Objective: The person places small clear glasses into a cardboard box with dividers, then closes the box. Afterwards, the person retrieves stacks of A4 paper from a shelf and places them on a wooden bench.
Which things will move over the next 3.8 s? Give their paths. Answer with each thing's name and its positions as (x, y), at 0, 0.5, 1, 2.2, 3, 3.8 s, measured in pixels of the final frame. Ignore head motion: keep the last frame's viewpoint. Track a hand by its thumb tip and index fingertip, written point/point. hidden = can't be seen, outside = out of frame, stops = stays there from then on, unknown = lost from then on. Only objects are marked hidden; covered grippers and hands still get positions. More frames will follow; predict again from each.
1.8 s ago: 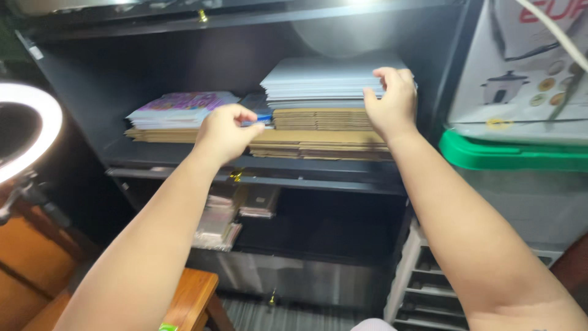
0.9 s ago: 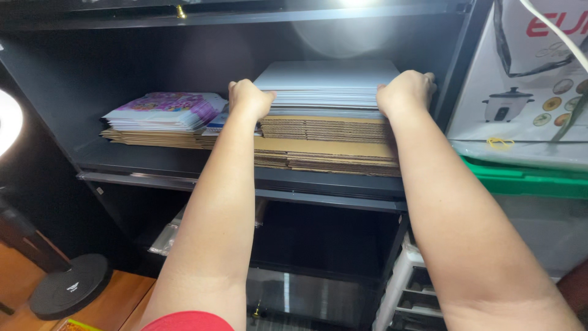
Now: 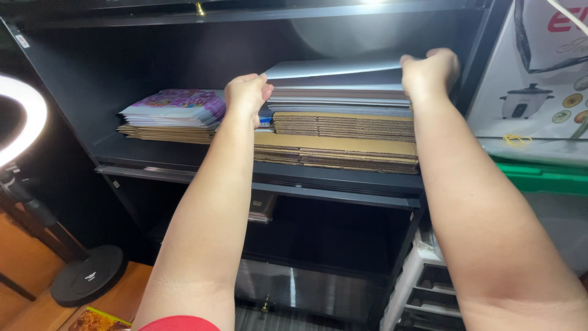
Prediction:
thin stack of white A4 paper: (335, 67) (312, 67) (214, 114) outside outside outside
left hand: (264, 76)/(261, 76) (231, 80)/(231, 78) (119, 171)/(114, 160) outside outside outside
right hand: (404, 57)/(427, 56) (386, 58)/(395, 57) (310, 99)/(318, 88) outside outside outside

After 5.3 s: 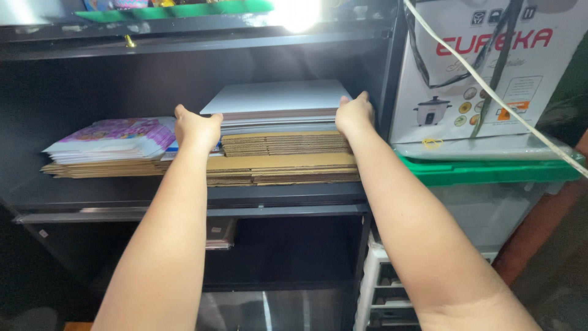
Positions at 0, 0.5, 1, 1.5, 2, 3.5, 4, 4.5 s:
thin stack of white A4 paper: (278, 97) (280, 96) (279, 98) (261, 105) (168, 137) outside outside outside
left hand: (216, 118)/(182, 108) (221, 113)/(198, 116) (209, 111)/(192, 114) (187, 115)/(165, 119) (72, 172)/(47, 177) outside outside outside
right hand: (347, 98)/(366, 94) (346, 103)/(351, 106) (348, 101)/(355, 103) (337, 104)/(336, 104) (274, 129)/(275, 123) outside outside outside

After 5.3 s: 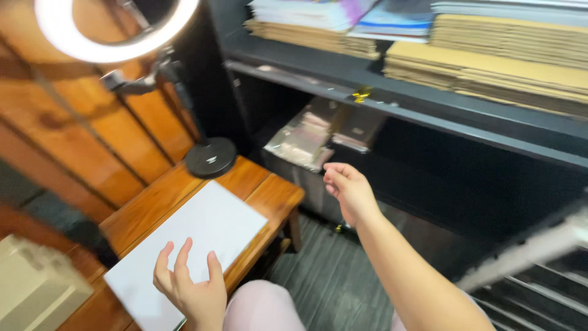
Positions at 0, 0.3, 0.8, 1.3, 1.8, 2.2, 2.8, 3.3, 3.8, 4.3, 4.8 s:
thin stack of white A4 paper: outside outside outside outside outside outside outside outside outside outside (278, 84)
left hand: (208, 252)/(189, 243) (297, 168)/(292, 152) (426, 46)/(433, 20) (434, 2)/outside outside outside outside outside outside outside (169, 165)/(159, 153)
right hand: (329, 172)/(327, 168) (477, 103)/(478, 98) outside outside outside outside outside outside outside outside (399, 90)/(403, 70)

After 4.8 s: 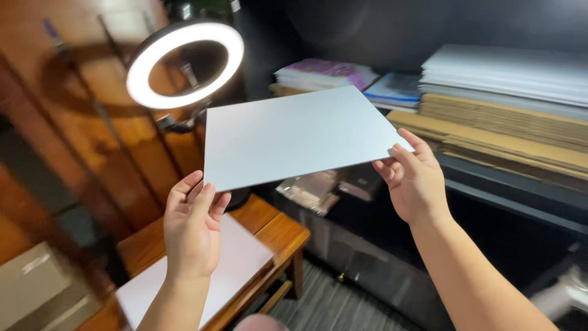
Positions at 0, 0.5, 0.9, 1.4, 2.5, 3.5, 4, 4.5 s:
thin stack of white A4 paper: (299, 135) (193, 228) (191, 270) (194, 276) (199, 280) hidden hidden hidden
left hand: (208, 186)/(200, 177) (139, 311)/(116, 291) outside outside outside (392, 165)/(390, 140) (453, 97)/(441, 71) (470, 84)/(445, 61)
right hand: (395, 147)/(400, 132) (279, 219)/(279, 202) (256, 248)/(257, 235) (259, 260)/(261, 244) (264, 264)/(272, 246) (552, 129)/(561, 117) outside outside

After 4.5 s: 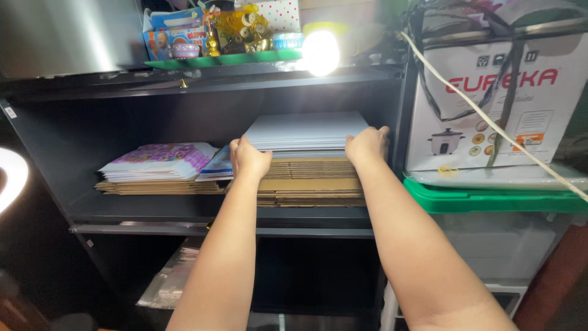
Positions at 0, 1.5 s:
thin stack of white A4 paper: (306, 128) (296, 140)
left hand: (267, 153)/(245, 139) (226, 153)/(215, 156)
right hand: (351, 139)/(370, 138) (362, 144)/(371, 145)

